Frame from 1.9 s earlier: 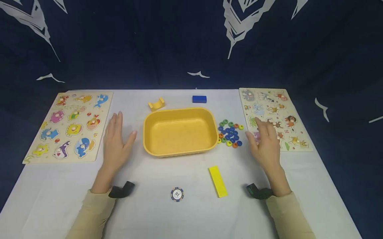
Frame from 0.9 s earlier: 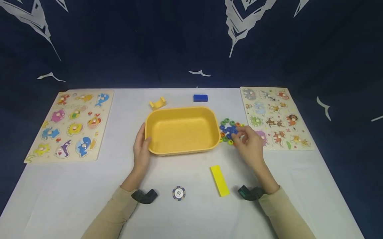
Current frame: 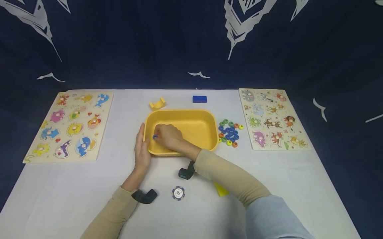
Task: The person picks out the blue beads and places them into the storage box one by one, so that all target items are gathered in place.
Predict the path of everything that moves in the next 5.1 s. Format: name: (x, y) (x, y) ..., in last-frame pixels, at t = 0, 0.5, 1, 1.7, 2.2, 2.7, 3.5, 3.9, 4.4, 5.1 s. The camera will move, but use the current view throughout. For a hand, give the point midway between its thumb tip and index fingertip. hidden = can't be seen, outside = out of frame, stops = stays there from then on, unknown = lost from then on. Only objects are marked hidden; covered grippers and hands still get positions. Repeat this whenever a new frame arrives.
blue ring bead: (236, 137) (236, 137) (236, 137) (237, 136) (192, 122) (158, 135) stops
blue ring bead: (233, 140) (233, 140) (233, 140) (233, 140) (233, 140) (233, 140) (233, 140) (232, 140) (232, 140) (221, 130)
right hand: (160, 137) (188, 128) (244, 132) (242, 136) (197, 123) (163, 136) (198, 131) (236, 136) (236, 140) (223, 130)

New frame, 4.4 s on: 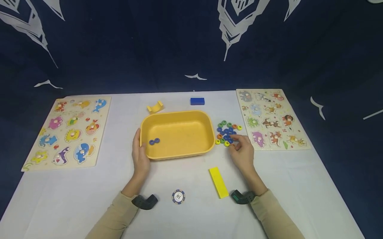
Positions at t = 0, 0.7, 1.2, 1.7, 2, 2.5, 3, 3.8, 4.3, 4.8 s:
blue ring bead: (230, 141) (219, 132) (166, 133) (159, 139) stops
blue ring bead: (234, 133) (234, 133) (234, 133) (234, 133) (234, 133) (234, 133) (234, 133) (229, 127) (173, 131) (162, 137)
right hand: (235, 141) (221, 132) (172, 133) (165, 136) (183, 130) (234, 131) (237, 131) (231, 127) (178, 130) (169, 135)

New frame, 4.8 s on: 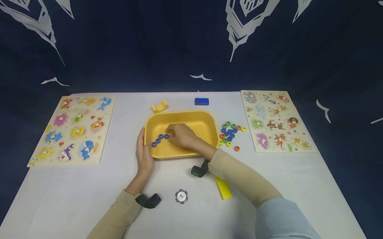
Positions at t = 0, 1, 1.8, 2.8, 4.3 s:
blue ring bead: (229, 139) (229, 139) (230, 138) (180, 131) (164, 134)
right hand: (173, 134) (236, 136) (234, 138) (185, 131) (237, 131)

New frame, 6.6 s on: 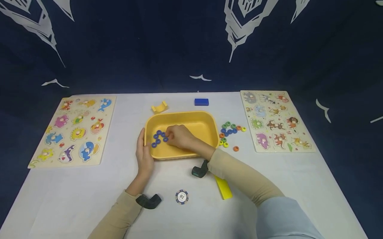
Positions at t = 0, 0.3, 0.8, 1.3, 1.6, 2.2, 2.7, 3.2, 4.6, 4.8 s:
blue ring bead: (235, 131) (235, 131) (235, 131) (235, 131) (235, 131) (234, 125) (186, 125) (168, 134) stops
right hand: (171, 139) (179, 132) (233, 127) (239, 130) (239, 130) (236, 125) (190, 125) (172, 134) (235, 130) (234, 131)

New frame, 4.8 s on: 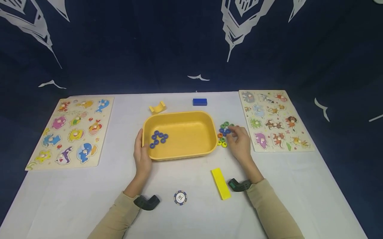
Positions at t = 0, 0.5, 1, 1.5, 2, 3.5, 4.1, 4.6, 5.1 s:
blue ring bead: (229, 131) (230, 131) (199, 124) (171, 137) (168, 139) stops
blue ring bead: (225, 133) (225, 133) (225, 133) (225, 133) (225, 133) (224, 133) (198, 125) (173, 132) (170, 135)
right hand: (232, 130) (234, 130) (204, 125) (175, 137) (174, 134) (229, 133) (202, 126) (177, 134) (190, 125)

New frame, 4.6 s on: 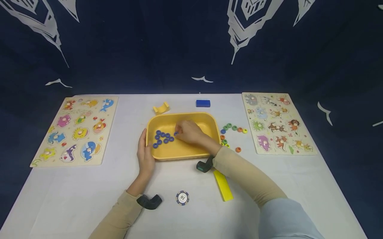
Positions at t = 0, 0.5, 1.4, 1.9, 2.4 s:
blue ring bead: (223, 131) (223, 131) (223, 131) (224, 131) (216, 123)
right hand: (180, 134) (193, 126) (229, 130) (228, 131) (220, 124)

